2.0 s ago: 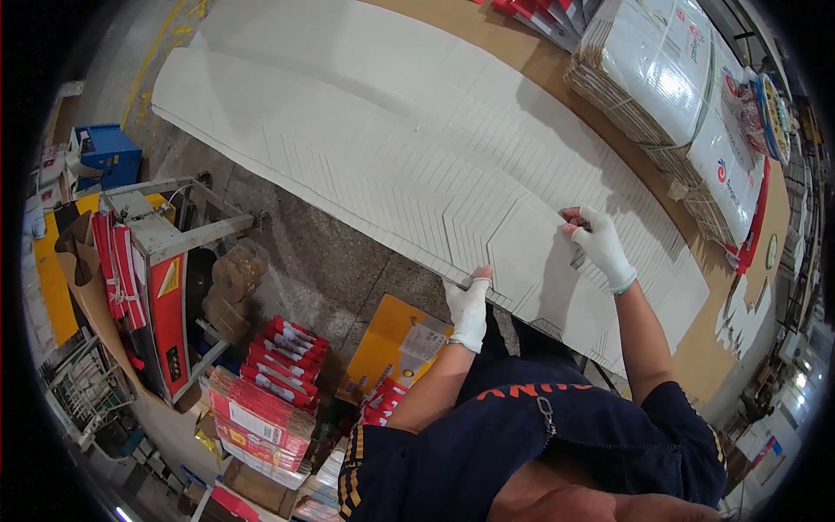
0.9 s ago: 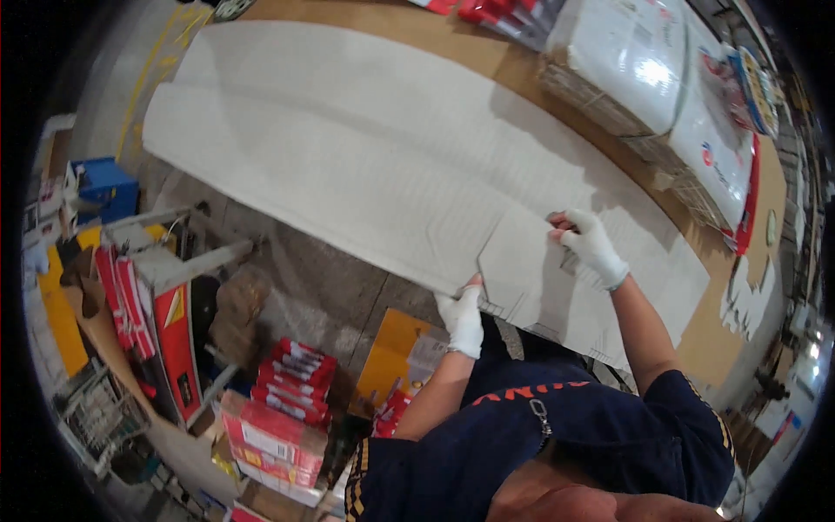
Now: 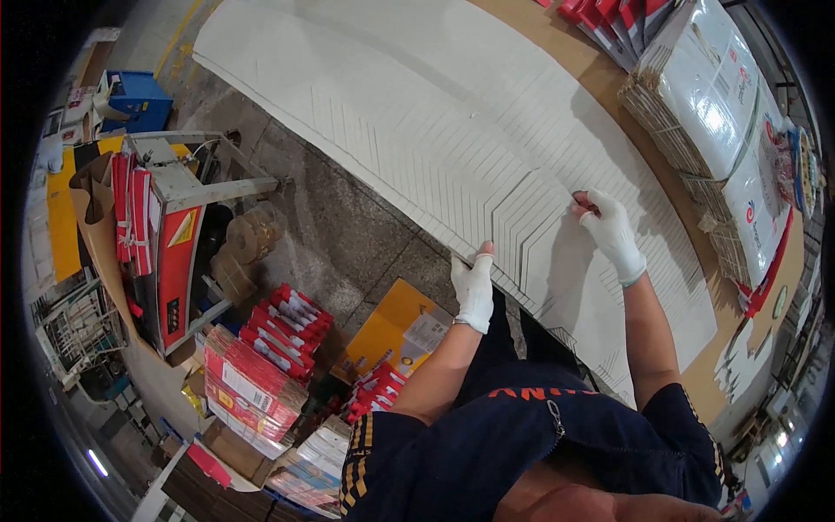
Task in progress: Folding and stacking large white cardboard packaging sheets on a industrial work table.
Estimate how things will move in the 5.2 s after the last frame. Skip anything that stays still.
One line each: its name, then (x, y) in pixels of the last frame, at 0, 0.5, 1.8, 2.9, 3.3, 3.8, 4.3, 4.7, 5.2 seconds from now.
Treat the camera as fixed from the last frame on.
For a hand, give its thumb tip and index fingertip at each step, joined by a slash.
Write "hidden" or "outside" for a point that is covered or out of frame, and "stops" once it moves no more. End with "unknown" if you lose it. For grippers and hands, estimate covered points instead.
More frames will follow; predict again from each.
fanned row of white cardboard sheets: (470, 163) (471, 165) (472, 163) (565, 216) stops
left hand: (488, 244)/(468, 236) (488, 245)/(475, 235) (497, 247)/(474, 233) (415, 244)/(387, 230) (531, 333)/(513, 321) (521, 314)/(501, 303) (511, 275)/(530, 253) (520, 289)/(496, 267) (673, 343)/(680, 325)
right hand: (579, 210)/(578, 201) (579, 209)/(579, 206) (585, 224)/(583, 210) (651, 270)/(662, 262) (690, 344)/(703, 338) (691, 309)/(705, 293) (592, 254)/(594, 241) (673, 349)/(687, 345) (658, 430)/(659, 431)

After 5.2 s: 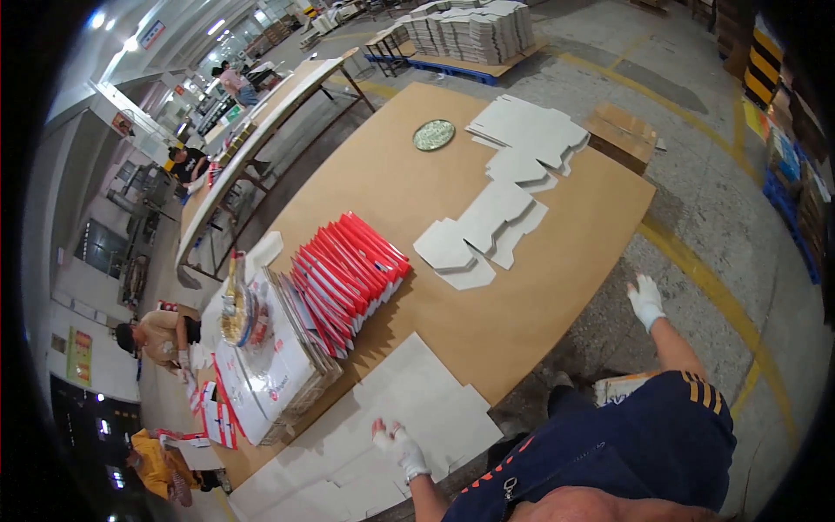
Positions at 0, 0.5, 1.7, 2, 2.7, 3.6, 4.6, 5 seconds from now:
stack of white die-cut cardboard blanks: (506, 198) (506, 198) (569, 211) (569, 185) (571, 159) (548, 199) (559, 230) (498, 388)
left hand: (395, 424)/(379, 420) (474, 265)/(456, 259) (540, 280)/(514, 275) (527, 262)/(509, 262) (587, 187)/(538, 144) (508, 251)/(498, 239) (551, 254)/(534, 262) (488, 427)/(467, 430)
right hand: (629, 286)/(637, 274) (607, 202)/(610, 185) (579, 136)/(579, 139) (606, 113)/(600, 113) (634, 120)/(628, 114) (626, 130)/(623, 127) (609, 119)/(606, 119) (542, 250)/(560, 259)

